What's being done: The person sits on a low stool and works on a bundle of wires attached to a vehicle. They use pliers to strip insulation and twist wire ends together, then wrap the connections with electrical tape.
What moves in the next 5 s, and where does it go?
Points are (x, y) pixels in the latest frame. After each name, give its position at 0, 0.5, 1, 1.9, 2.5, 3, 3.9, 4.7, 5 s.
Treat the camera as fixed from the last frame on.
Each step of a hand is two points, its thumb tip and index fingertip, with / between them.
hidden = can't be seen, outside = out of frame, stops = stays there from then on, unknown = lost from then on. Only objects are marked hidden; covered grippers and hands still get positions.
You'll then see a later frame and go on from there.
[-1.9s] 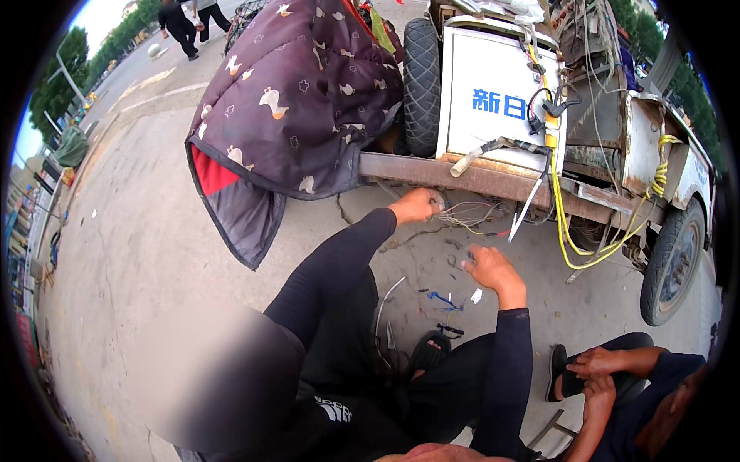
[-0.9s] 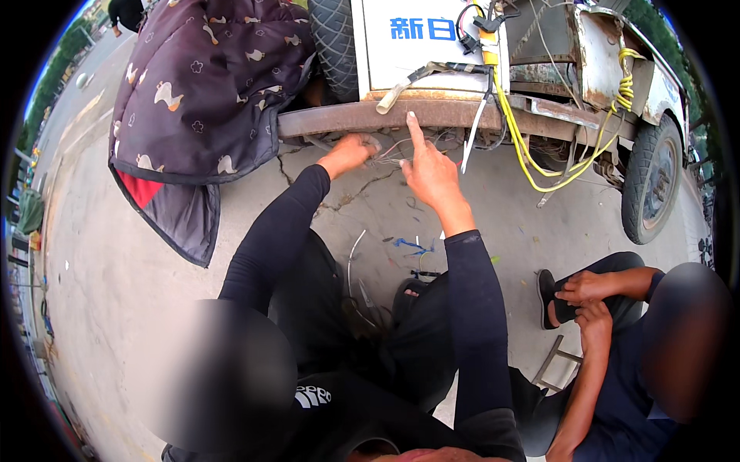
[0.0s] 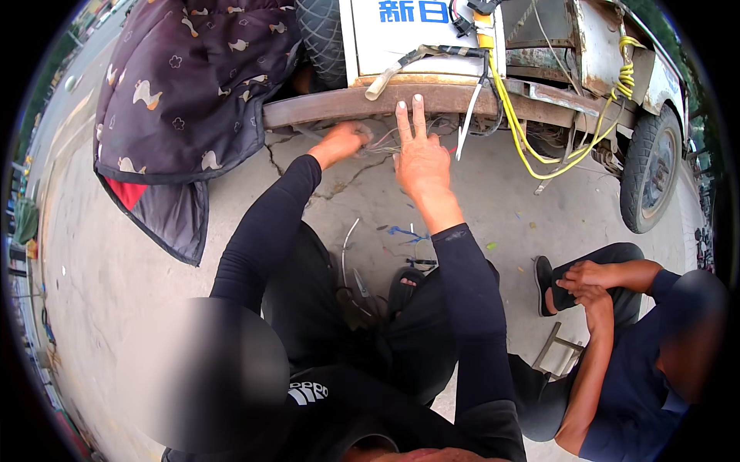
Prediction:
multicolored wire bundle in gray corrugated sleeve: (379, 143) (378, 147) (373, 144) (376, 147) (363, 143) (338, 167) (349, 146) (379, 149) (383, 147)
left hand: (370, 137)/(370, 137) (369, 142)/(368, 140) (365, 139)/(365, 138) (367, 141)/(367, 140) (348, 143)/(350, 138) (321, 165)/(324, 160) (332, 142)/(337, 140) (368, 142)/(369, 143) (371, 138)/(372, 139)
right hand: (412, 155)/(405, 106) (411, 164)/(408, 114) (408, 159)/(404, 109) (417, 160)/(403, 113) (395, 169)/(388, 108) (355, 202)/(341, 127) (360, 171)/(360, 102) (419, 153)/(408, 127) (396, 167)/(396, 169)

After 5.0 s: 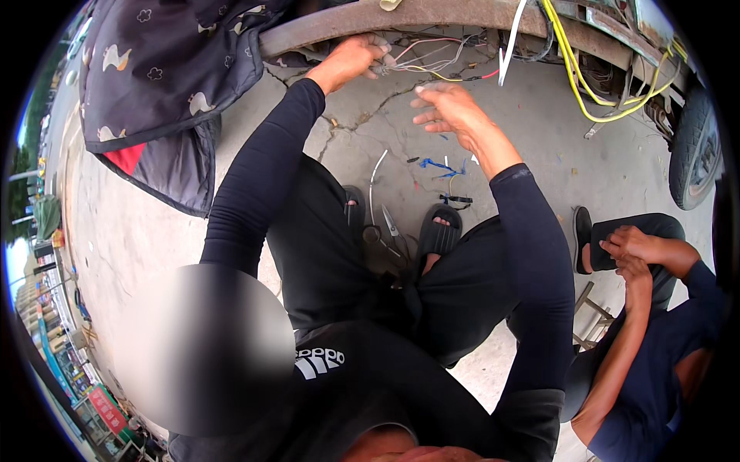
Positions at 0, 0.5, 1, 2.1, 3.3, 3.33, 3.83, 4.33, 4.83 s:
multicolored wire bundle in gray corrugated sleeve: (405, 61) (407, 57) (427, 63) (444, 65) (437, 56) stops
left hand: (388, 49)/(391, 52) (394, 42)/(396, 42) (423, 56)/(412, 50) (446, 59)/(433, 61) (441, 49)/(433, 47) (440, 49)/(432, 47) (436, 51)/(430, 54) stops
right hand: (423, 84)/(424, 88) (433, 59)/(428, 62) (443, 70)/(439, 71) (452, 75)/(449, 75) (445, 57)/(445, 60) (444, 58)/(444, 60) (438, 73)/(436, 72) (439, 59)/(438, 62) (443, 63)/(439, 68)

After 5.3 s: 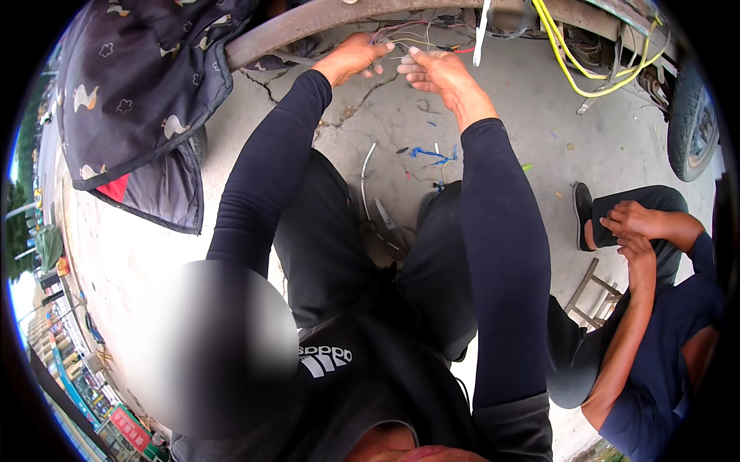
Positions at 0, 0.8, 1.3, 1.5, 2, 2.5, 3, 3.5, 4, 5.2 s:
multicolored wire bundle in gray corrugated sleeve: (399, 46) (356, 76) (340, 90) (358, 84) (412, 75) (436, 40) (407, 43) (402, 43) (394, 44) (369, 50)
left hand: (398, 46)/(391, 49) (340, 62)/(349, 77) (323, 86)/(329, 95) (343, 85)/(341, 87) (395, 84)/(389, 73) (434, 47)/(433, 39) (406, 22)/(402, 21) (392, 23)/(400, 22) (384, 34)/(398, 31) (356, 58)/(359, 55)
right hand: (411, 49)/(406, 61) (384, 83)/(377, 86) (364, 99)/(359, 97) (385, 100)/(378, 97) (420, 84)/(411, 83) (440, 47)/(441, 43) (431, 48)/(425, 51) (435, 49)/(427, 49) (417, 49)/(416, 48) (367, 51)/(370, 50)

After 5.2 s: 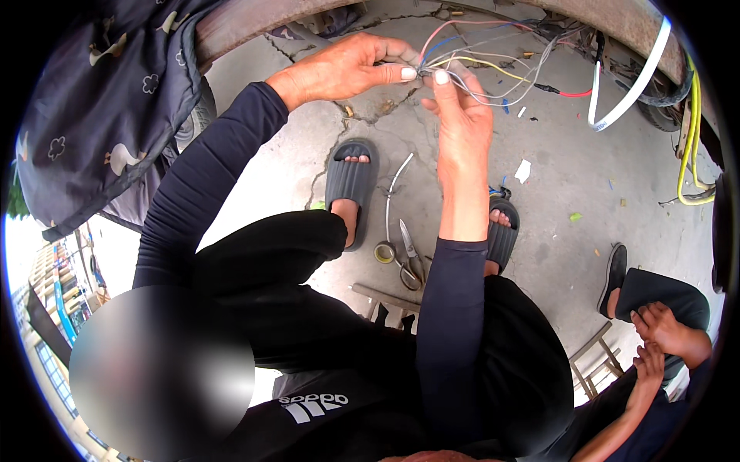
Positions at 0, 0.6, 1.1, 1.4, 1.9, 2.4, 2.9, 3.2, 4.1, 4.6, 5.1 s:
multicolored wire bundle in gray corrugated sleeve: (439, 67) (411, 55) (369, 67) (354, 74) (319, 56) (360, 57) (350, 64) (340, 69) (346, 59) (362, 59) (362, 62)
left hand: (412, 80)/(417, 69) (367, 59)/(376, 48) (301, 65)/(304, 47) (254, 57)/(261, 50) (246, 56)/(249, 50) (254, 48)/(257, 44) (251, 51)/(252, 46) (260, 52)/(261, 46) (260, 55)/(260, 45) (270, 48)/(276, 44) (254, 60)/(263, 56)
right hand: (437, 73)/(441, 65) (444, 52)/(435, 53) (288, 56)/(305, 39) (266, 53)/(268, 45) (252, 51)/(258, 46) (265, 58)/(271, 52) (278, 56)/(272, 42) (280, 64)/(288, 51) (278, 63)/(294, 49) (286, 59)/(298, 49) (287, 56)/(298, 46)

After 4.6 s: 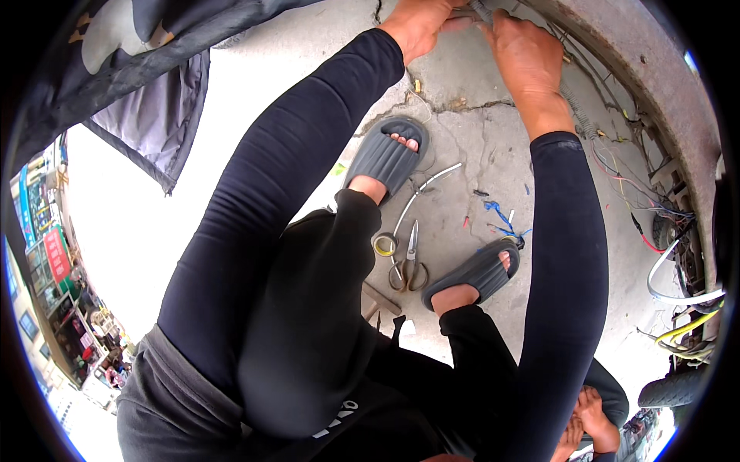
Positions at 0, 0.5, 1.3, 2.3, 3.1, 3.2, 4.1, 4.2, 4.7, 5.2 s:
multicolored wire bundle in gray corrugated sleeve: (573, 115) (569, 117) (566, 109) (578, 125) (581, 133) (588, 128) (593, 156) (595, 157) (591, 136) (626, 179)
left hand: outside outside outside (501, 14)/(496, 22) outside outside outside outside outside unknown
right hand: (483, 27)/(503, 28) (482, 23)/(502, 24) (484, 20)/(490, 32) (519, 58)/(525, 60) (554, 83)/(558, 79) (542, 76)/(551, 71) (565, 121)/(566, 115) (561, 107)/(571, 101) (563, 48)/(562, 38) (578, 71)/(566, 39)

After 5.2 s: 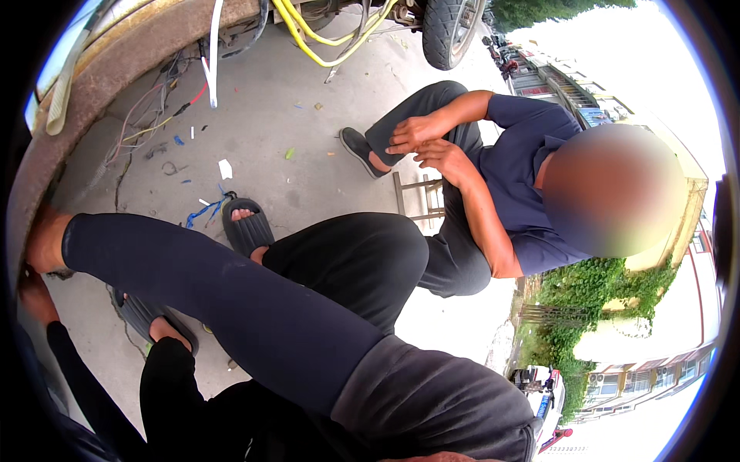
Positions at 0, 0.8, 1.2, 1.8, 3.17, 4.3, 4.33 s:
multicolored wire bundle in gray corrugated sleeve: (113, 162) (91, 240) (93, 225) (85, 235) (100, 208) (107, 261) (108, 256)
right hand: (42, 253)/(35, 243) (64, 301)/(60, 295) (60, 293)/(59, 283) (61, 292)/(59, 291) (52, 289)/(52, 290) (118, 257)/(115, 245) (117, 258)/(114, 245)

